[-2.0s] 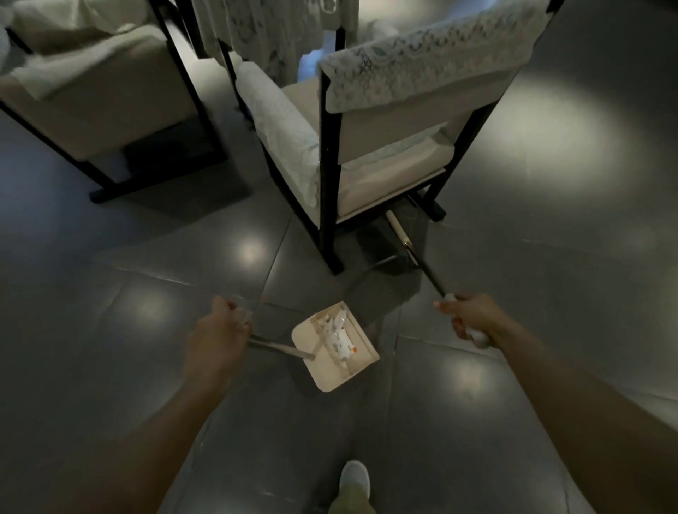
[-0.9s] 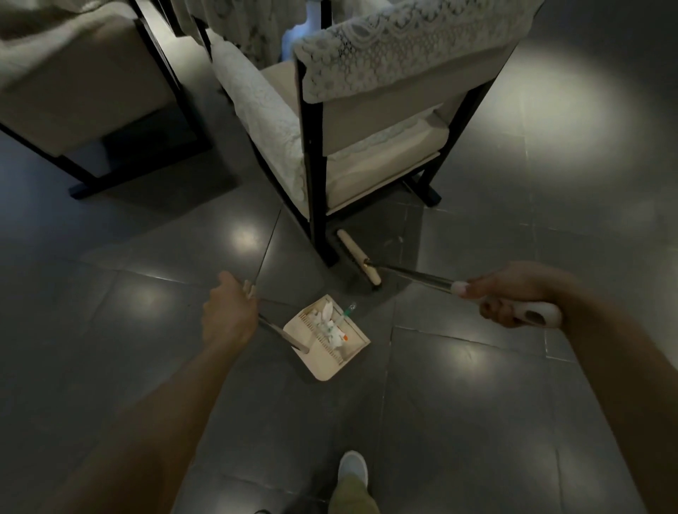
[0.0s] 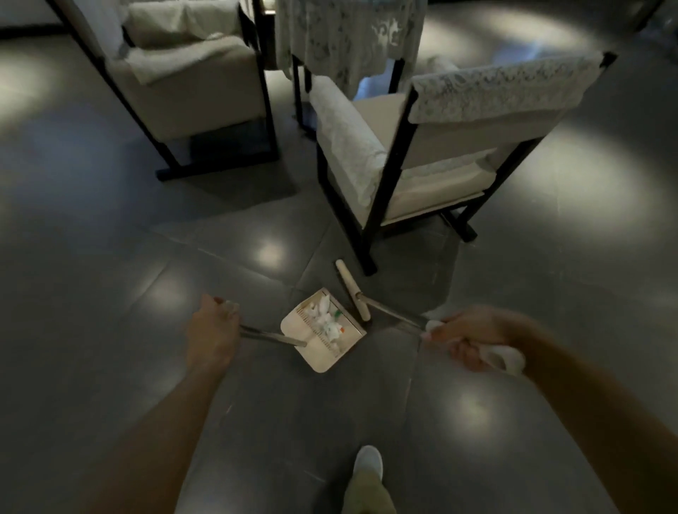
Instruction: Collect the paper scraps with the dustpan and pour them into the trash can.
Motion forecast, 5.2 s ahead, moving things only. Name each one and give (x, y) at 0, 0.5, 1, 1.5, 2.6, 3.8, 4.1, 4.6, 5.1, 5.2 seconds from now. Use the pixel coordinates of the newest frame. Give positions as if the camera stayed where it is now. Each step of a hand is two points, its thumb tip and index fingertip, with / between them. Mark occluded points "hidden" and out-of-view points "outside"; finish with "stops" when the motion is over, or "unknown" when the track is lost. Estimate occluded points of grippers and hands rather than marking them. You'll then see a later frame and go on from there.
beige long-handled dustpan: (314, 337) outside hidden hidden hidden hidden hidden hidden hidden hidden
broom with white grip: (392, 312) outside hidden hidden hidden hidden hidden hidden outside outside
pile of white paper scraps: (327, 322) outside hidden hidden hidden hidden hidden hidden hidden hidden
left hand: (232, 306)/(224, 311) outside unknown
right hand: (424, 339)/(427, 342) outside outside unknown

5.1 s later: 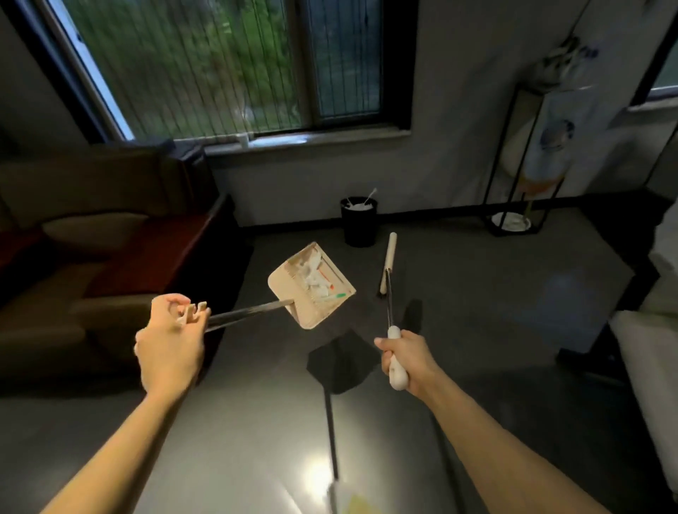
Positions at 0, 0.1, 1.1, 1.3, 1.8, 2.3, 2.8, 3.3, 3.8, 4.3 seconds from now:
beige long-handled dustpan: (302, 294) (288, 245) (290, 130) (295, 128) (308, 144) (307, 144) (311, 146) (310, 145) (302, 139) (308, 146)
broom with white grip: (389, 296) (363, 257) (314, 152) (315, 151) (308, 159) stops
pile of white paper scraps: (317, 278) (308, 245) (323, 152) (329, 152) (339, 175) (339, 176) (340, 178) (340, 178) (333, 174) (332, 179)
left hand: (203, 306)/(188, 306) (202, 252)/(192, 253) (263, 121)/(261, 120) (273, 124)/(272, 123) (287, 166)/(290, 162) (290, 166)/(289, 172) (289, 170)/(288, 175) (287, 164)/(285, 172) (281, 154)/(277, 164) (279, 175)/(272, 175)
right hand: (377, 347)/(385, 344) (345, 300)/(354, 297) (300, 167)/(304, 167) (300, 166)/(304, 167) (293, 172)/(301, 172) (293, 171)/(305, 176) stops

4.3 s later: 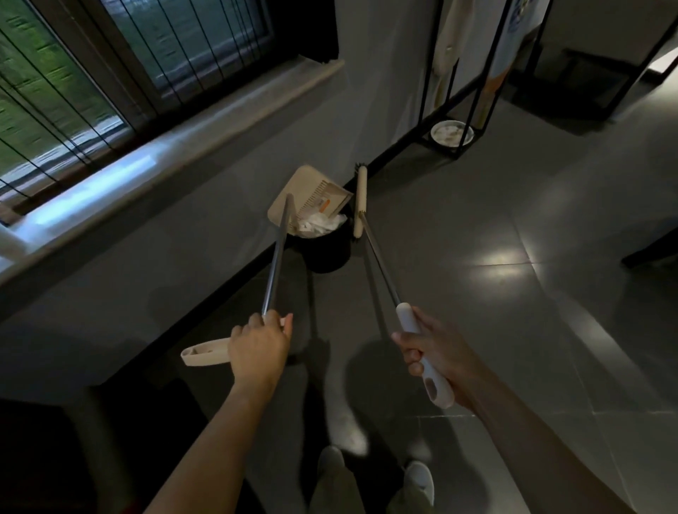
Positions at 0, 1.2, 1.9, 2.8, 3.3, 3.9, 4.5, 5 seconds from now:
beige long-handled dustpan: (299, 206) (298, 197) (311, 198) (292, 171) (275, 180) (246, 319) (257, 444) (284, 359)
broom with white grip: (380, 261) (374, 233) (385, 244) (382, 258) (390, 250) (417, 312) (370, 400) (310, 276)
left hand: (282, 326)/(266, 340) (277, 243)/(265, 261) (315, 307)/(317, 309) (289, 291)/(263, 274) (264, 309)/(235, 293) (214, 420)/(214, 412) (184, 480)/(197, 482) (228, 354)/(245, 388)
right hand: (390, 337)/(398, 304) (380, 308)/(389, 279) (392, 318)/(399, 288) (390, 328)/(394, 300) (408, 318)/(409, 294) (429, 386)/(443, 367) (409, 486)/(400, 445) (360, 309)/(347, 286)

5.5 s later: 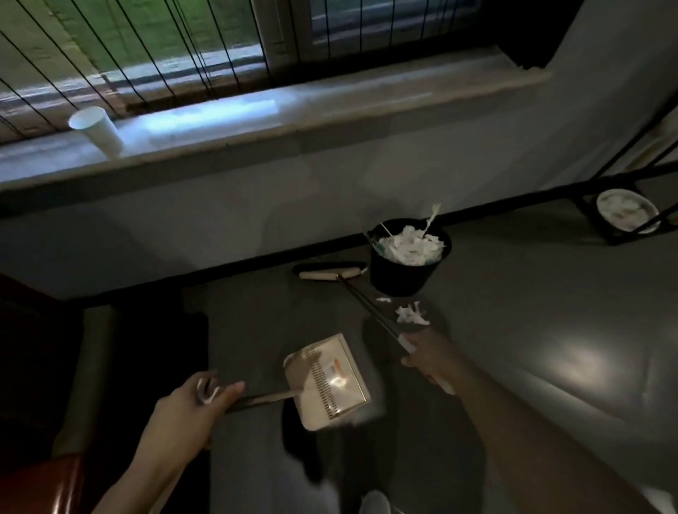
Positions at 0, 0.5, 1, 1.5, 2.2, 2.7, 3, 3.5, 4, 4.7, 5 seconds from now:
beige long-handled dustpan: (317, 386) (310, 415) (344, 422) (330, 418) (309, 413) (306, 411) (300, 431) (279, 404) (237, 371) (374, 277) (392, 255)
broom with white grip: (370, 307) (387, 374) (474, 370) (443, 398) (417, 393) (369, 445) (375, 469) (415, 509) outside (486, 431) (492, 436)
left hand: (241, 383)/(227, 380) (254, 380)/(237, 356) (276, 365)/(268, 358) (263, 344)/(255, 341) (246, 339)/(235, 338) (263, 322)/(257, 317) (251, 338)/(244, 331) (195, 332)/(193, 310) (34, 282)/(44, 244) (265, 386)/(289, 349) (258, 387)/(280, 342)
right hand: (401, 361)/(401, 340) (432, 430)/(435, 423) (535, 433)/(535, 425) (486, 467)/(490, 460) (433, 455)/(437, 461) (413, 504)/(415, 506) outside outside outside outside outside

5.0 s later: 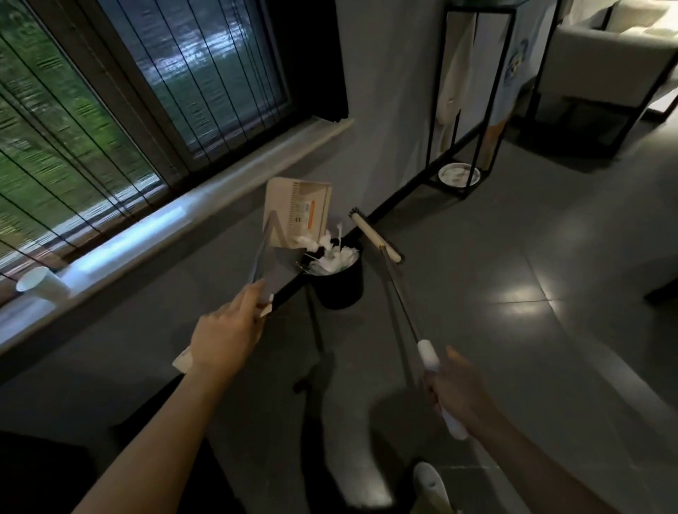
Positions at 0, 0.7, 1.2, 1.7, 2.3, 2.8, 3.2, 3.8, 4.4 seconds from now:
beige long-handled dustpan: (289, 216) (310, 213) (284, 236) (267, 234) (371, 226) (389, 183) (383, 133) (380, 152) (359, 159)
broom with white grip: (400, 297) (404, 280) (394, 284) (375, 252) (438, 220) (438, 142) (423, 119) (398, 82) (366, 111)
left hand: (261, 314)/(261, 284) (263, 306)/(267, 274) (243, 311)/(239, 279) (143, 227)/(122, 212) (307, 181)/(295, 170) (361, 154)/(351, 153) (361, 108)/(353, 102) (357, 117)/(355, 112) (342, 131)/(344, 128)
right hand: (427, 375)/(446, 344) (422, 351)/(440, 331) (411, 348)/(434, 323) (395, 311)/(407, 295) (463, 236)/(458, 231) (454, 76)/(435, 109) (414, 57)/(420, 45) (387, 52)/(388, 9) (353, 90)/(347, 62)

